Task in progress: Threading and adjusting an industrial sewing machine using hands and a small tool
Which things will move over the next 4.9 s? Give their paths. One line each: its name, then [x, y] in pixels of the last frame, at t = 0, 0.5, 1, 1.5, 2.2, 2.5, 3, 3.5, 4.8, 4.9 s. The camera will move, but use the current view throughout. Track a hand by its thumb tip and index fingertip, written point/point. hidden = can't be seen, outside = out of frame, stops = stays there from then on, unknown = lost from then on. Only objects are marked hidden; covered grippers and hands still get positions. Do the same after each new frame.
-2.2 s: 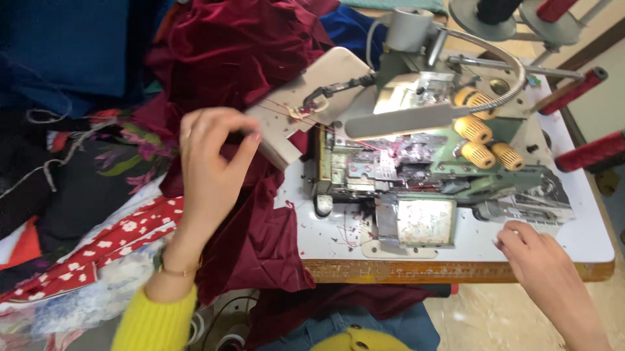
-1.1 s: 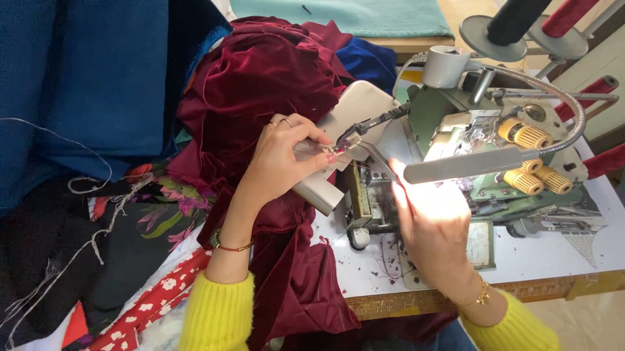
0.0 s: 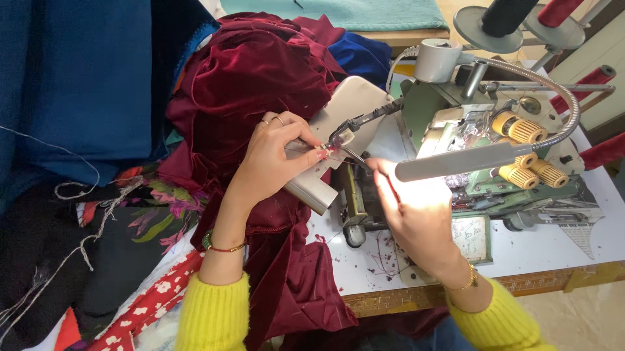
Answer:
right hand: [383, 176]/[373, 166] [382, 175]/[373, 165] [386, 174]/[377, 164] [386, 183]/[378, 169] [374, 186]/[363, 171] [378, 183]/[367, 169] [382, 180]/[372, 163] [379, 181]/[369, 165] stops

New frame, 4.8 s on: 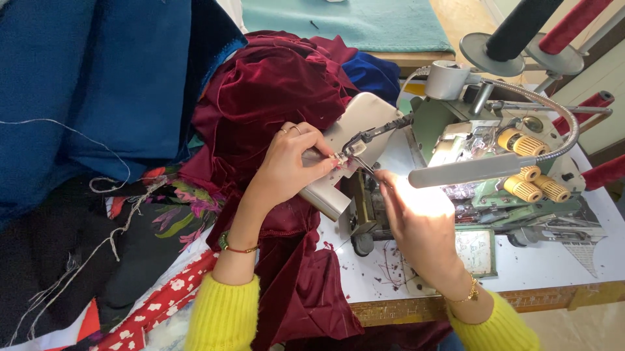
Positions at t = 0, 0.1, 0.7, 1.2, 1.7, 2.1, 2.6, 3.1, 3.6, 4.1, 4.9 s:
metal tweezers: [370, 171] [371, 171] [398, 205] [449, 269] [466, 278] [459, 291] [478, 293] [496, 302] [419, 295] [405, 322] [452, 321]
thin red thread: [341, 161] [341, 161] [342, 163] [332, 140] [365, 197] [367, 256] [349, 236] [361, 265] [386, 277] [400, 304] [374, 270]
left hand: [332, 166]/[329, 158] [333, 166]/[329, 159] [330, 162]/[329, 159] [325, 143]/[327, 139] [358, 204]/[355, 195] [361, 263]/[357, 254] [347, 259]/[345, 237] [359, 267]/[360, 266] [378, 275]/[385, 277] [394, 298]/[399, 302] [345, 248]/[332, 234]
right hand: [390, 193]/[384, 180] [390, 193]/[383, 182] [421, 226]/[410, 211] [450, 280]/[435, 260] [485, 293]/[478, 280] [465, 302]/[452, 286] [476, 336]/[469, 292] [505, 297]/[481, 301] [392, 306]/[380, 274] [404, 310]/[399, 304] [416, 308]/[410, 304]

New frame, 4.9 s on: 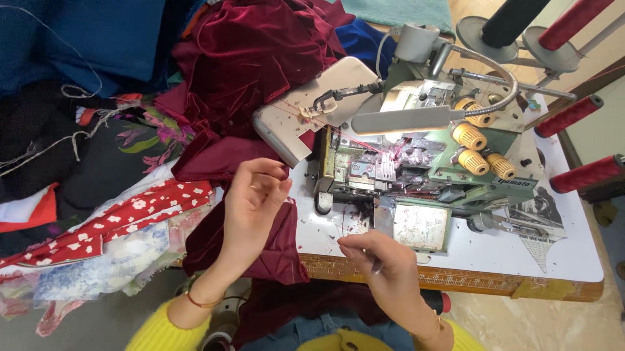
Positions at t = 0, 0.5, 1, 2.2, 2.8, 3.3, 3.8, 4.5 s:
metal tweezers: [376, 265] [400, 262] [473, 252] [498, 243] stops
thin red thread: [312, 208] [370, 234] [369, 190] [397, 202] [383, 159] [364, 148] [371, 156] [374, 135]
left hand: [287, 181]/[279, 168] [363, 241]/[365, 235] [365, 192]/[359, 189] [404, 205]/[385, 203] [368, 150]/[329, 127] [356, 146]/[342, 145] [362, 127]/[362, 129] [364, 130]/[360, 133]
right hand: [346, 249]/[341, 245] [378, 238]/[375, 232] [483, 234]/[475, 251] [397, 212]/[400, 207] [400, 183]/[409, 175] [373, 167]/[384, 153] [381, 177]/[382, 174] [402, 150]/[414, 142]

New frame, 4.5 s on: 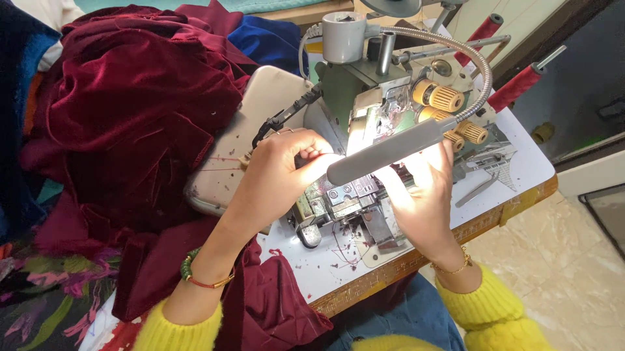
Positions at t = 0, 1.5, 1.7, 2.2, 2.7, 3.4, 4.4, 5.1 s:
right hand: [381, 163]/[390, 150] [387, 162]/[395, 140] [380, 160]/[386, 141] [384, 173]/[393, 163] [384, 163]/[391, 152] [379, 168]/[385, 162] [378, 162]/[386, 147] [380, 163]/[394, 154]

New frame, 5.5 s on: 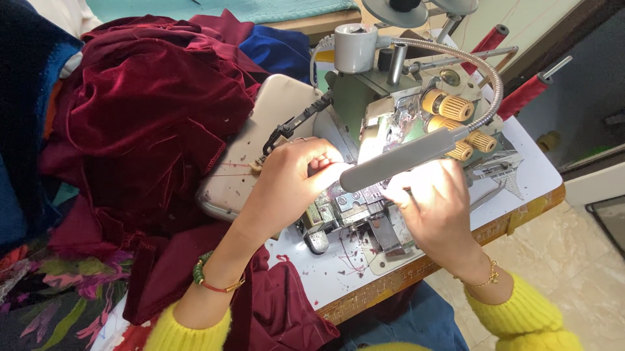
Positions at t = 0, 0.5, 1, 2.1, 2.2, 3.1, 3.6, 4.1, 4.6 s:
thin red thread: [350, 165] [351, 164] [353, 164] [353, 164] [353, 164] [353, 164] [354, 164] [353, 165] [358, 186]
left hand: [335, 166]/[327, 175] [340, 165]/[335, 175] [341, 165]/[336, 173] [341, 165]/[337, 175] [341, 166]/[336, 174] [340, 166]/[332, 175] [339, 165]/[333, 175] [338, 166]/[328, 177] [334, 162]/[327, 147]
right hand: [390, 189]/[403, 190] [391, 169]/[409, 173] [385, 163]/[395, 159] [388, 165]/[399, 166] [379, 164]/[388, 165] [389, 163]/[393, 164] [384, 165]/[390, 167] [380, 168]/[387, 167] [376, 205]/[384, 202]

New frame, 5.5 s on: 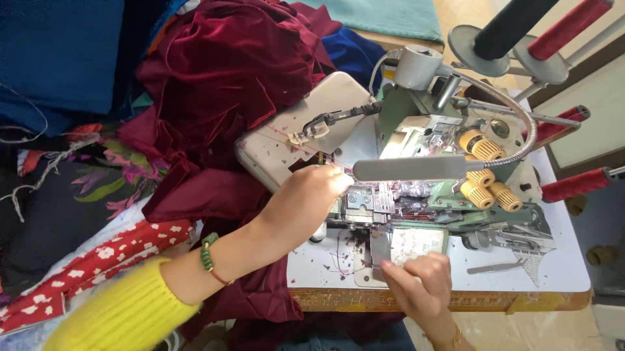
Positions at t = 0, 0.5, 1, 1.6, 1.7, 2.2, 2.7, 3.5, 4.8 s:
left hand: [332, 187]/[337, 202] [327, 187]/[339, 197] [337, 183]/[347, 191] [353, 185]/[370, 183] [351, 191]/[372, 177] [350, 173]/[355, 186] [345, 187]/[347, 193] [350, 183]/[357, 187] [355, 174]/[355, 186]

